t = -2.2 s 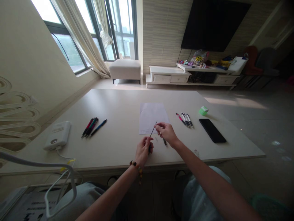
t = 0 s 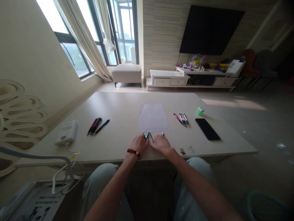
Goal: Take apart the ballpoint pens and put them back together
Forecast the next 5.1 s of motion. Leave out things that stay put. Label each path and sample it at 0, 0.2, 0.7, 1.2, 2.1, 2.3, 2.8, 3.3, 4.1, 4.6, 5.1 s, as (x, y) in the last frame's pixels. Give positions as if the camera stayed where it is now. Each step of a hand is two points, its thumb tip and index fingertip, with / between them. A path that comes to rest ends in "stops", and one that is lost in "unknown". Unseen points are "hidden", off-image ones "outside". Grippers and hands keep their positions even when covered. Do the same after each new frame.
thin ink refill: (152, 138) (153, 135) (156, 125) (153, 128) (153, 133) (153, 133) (152, 132) (153, 132) (154, 133) (153, 133) (151, 134)
tiny pen spring: (157, 138) (157, 138) (157, 138) (157, 138) (157, 138) (157, 138) (158, 137) (155, 137) (157, 129) (156, 130) (152, 134)
right hand: (152, 143)/(154, 142) (153, 140)/(155, 140) (153, 130)/(152, 130) (151, 134)/(150, 134) (161, 132)/(159, 131) (163, 135)/(162, 134) (158, 138)/(158, 136) (156, 137)/(155, 137) (159, 128)/(159, 127) (157, 130)/(158, 128) (153, 133)/(154, 131)

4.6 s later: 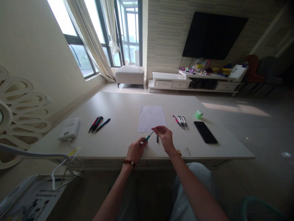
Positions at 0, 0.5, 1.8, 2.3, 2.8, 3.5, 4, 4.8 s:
black pen grip with silver tip: (158, 139) hidden (160, 127) (160, 126) (153, 132) stops
right hand: (155, 130)/(156, 128) (150, 133)/(151, 131) (162, 126)/(161, 126) (162, 125)/(161, 126) (152, 132)/(153, 134) (152, 133)/(153, 134) (153, 133)/(152, 131) (154, 132)/(153, 130)

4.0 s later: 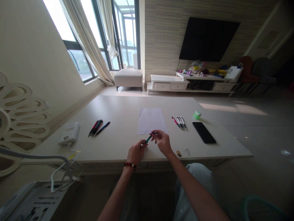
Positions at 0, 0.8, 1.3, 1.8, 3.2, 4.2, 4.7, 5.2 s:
green pen barrel: (147, 140) (148, 140) (148, 140) (149, 140) (146, 136) (171, 121) (169, 118) (170, 123)
black pen grip with silver tip: (152, 134) (152, 134) (152, 135) (153, 135) (148, 128) (167, 126) (163, 126) (163, 127)
left hand: (146, 145)/(147, 143) (146, 145)/(147, 143) (146, 144)/(147, 142) (146, 144)/(147, 142) (147, 140)/(146, 141) (157, 141)/(159, 134) stops
right hand: (152, 134)/(152, 133) (153, 134)/(152, 132) (153, 134)/(152, 132) (153, 134)/(153, 132) (150, 139)/(146, 133) (173, 115)/(168, 119) (163, 119)/(163, 124) (163, 126)/(161, 129)

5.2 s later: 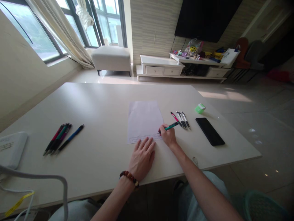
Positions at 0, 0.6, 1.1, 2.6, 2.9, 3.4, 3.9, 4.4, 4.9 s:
green pen barrel: (172, 126) (173, 127) (177, 120) (172, 118) (174, 121) stops
black pen grip with silver tip: (161, 131) (162, 130) (174, 137) hidden (179, 130) stops
blue pen barrel: (77, 132) (77, 132) (77, 132) (76, 134) (99, 124) (142, 142) (149, 149) (141, 149) (141, 147)
black pen grip with silver tip: (63, 146) (63, 146) (63, 146) hidden (106, 138) (133, 142) (139, 148) (144, 155) (145, 152)
left hand: (154, 152)/(157, 144) (153, 152)/(157, 144) (153, 152)/(157, 145) (76, 143)/(74, 137) (97, 133)/(98, 138) (141, 150)/(145, 138) (139, 157)/(142, 159) (137, 160)/(136, 161) (137, 157)/(135, 160)
right hand: (162, 128)/(159, 132) (162, 127)/(160, 131) (172, 121)/(176, 111) (173, 120)/(172, 119) (154, 131)/(150, 133) (150, 150)/(147, 158) (151, 154)/(147, 166) (146, 160)/(144, 162) (146, 159)/(145, 153)

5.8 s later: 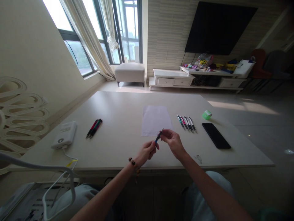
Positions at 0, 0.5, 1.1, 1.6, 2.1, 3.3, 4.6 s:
blue pen barrel: (155, 143) (156, 144) (155, 144) (153, 146) (154, 146) (145, 149) (154, 144)
black pen grip with silver tip: (159, 136) (163, 131) (174, 133) (169, 145) stops
left hand: (156, 140)/(158, 149) (157, 142)/(159, 151) (157, 143)/(159, 145) (155, 143)/(156, 147) (156, 145)/(156, 151) (149, 138)/(150, 140) (164, 219)/(163, 216)
right hand: (160, 136)/(161, 133) (165, 130)/(164, 125) (170, 129)/(171, 126) (166, 137)/(166, 136) (166, 133)/(165, 135) (154, 140)/(154, 136) outside

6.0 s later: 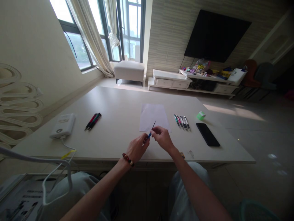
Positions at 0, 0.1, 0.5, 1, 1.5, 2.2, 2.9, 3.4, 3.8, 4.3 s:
black pen grip with silver tip: (165, 140) (165, 140) (165, 140) (165, 140) (165, 140) (165, 140) (165, 140) (167, 123) (159, 127) (153, 131)
thin ink refill: (153, 126) (152, 125) (156, 127) (149, 126) (153, 130) (154, 131) (155, 134) (154, 133) (154, 133) hidden
tiny pen spring: hidden hidden hidden (157, 137) (157, 127) (159, 126) hidden hidden hidden hidden
left hand: (149, 140)/(149, 141) (149, 140)/(150, 140) (150, 136)/(152, 133) (146, 132)/(148, 133) (147, 135)/(150, 136) (149, 136)/(151, 137) (150, 138)/(152, 138) (150, 137)/(151, 137) stops
right hand: (151, 131)/(151, 132) (152, 130)/(151, 131) (152, 130)/(154, 132) (158, 136)/(160, 135) (158, 127)/(157, 127) (161, 126)/(159, 123) (163, 133)/(167, 134) (173, 120)/(170, 121) (164, 124)/(162, 124) (154, 130)/(156, 129)

